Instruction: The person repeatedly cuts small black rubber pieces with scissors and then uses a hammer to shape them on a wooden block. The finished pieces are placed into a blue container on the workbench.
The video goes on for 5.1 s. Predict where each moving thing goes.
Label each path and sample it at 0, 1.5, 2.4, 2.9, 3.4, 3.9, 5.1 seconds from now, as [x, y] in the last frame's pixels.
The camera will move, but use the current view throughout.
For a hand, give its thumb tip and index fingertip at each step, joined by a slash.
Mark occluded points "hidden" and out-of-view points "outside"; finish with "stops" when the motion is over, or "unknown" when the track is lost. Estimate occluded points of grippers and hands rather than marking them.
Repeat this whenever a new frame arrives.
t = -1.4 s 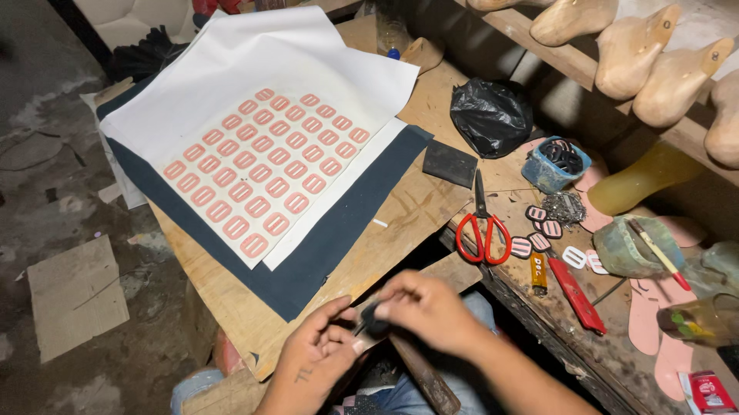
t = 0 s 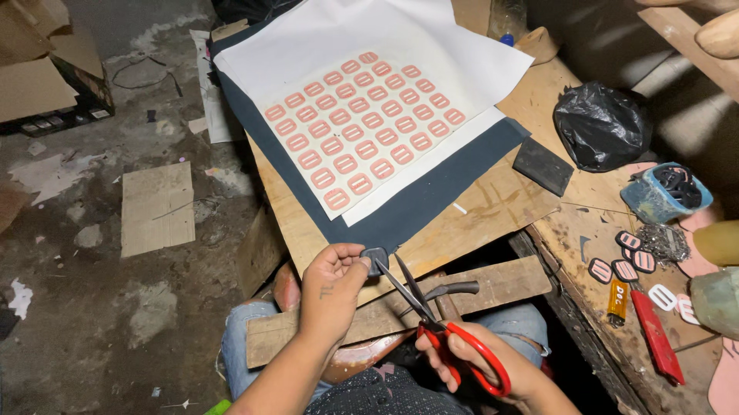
red-handled scissors: [436, 327] [428, 332] [428, 336] stops
small black rubber piece: [374, 261] [372, 267] [378, 270] [375, 278] [373, 279] [377, 265] [379, 280]
left hand: [367, 261]/[365, 251] [360, 264]/[364, 250] [361, 261]/[372, 271] [361, 262]/[372, 277] [358, 265]/[366, 282] [365, 273]/[367, 257] [364, 275]/[369, 280]
right hand: [451, 335]/[422, 348] [432, 351]/[431, 358] [450, 347]/[421, 362] [433, 359]/[429, 360] [432, 369]/[436, 370] [439, 353]/[422, 363] [433, 360]/[430, 367]

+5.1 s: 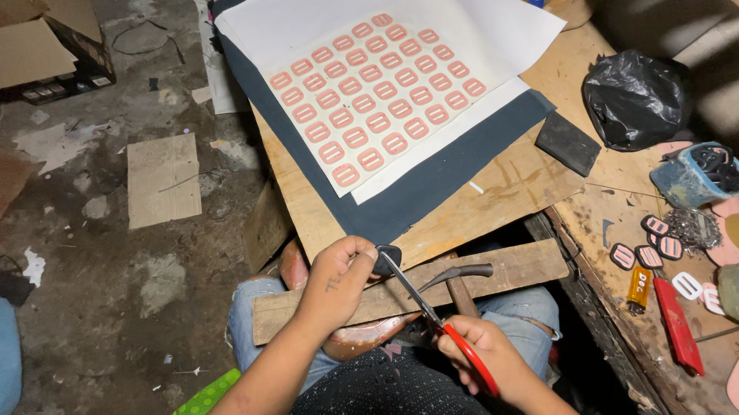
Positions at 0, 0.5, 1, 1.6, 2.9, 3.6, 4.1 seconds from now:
left hand: [373, 254]/[378, 259] [381, 254]/[381, 243] [370, 244]/[380, 251] [371, 243]/[383, 257] [375, 260]/[377, 251] stops
right hand: [441, 341]/[438, 348] [453, 331]/[426, 345] [466, 327]/[434, 349] [440, 339]/[434, 344] [427, 350]/[438, 339] stops

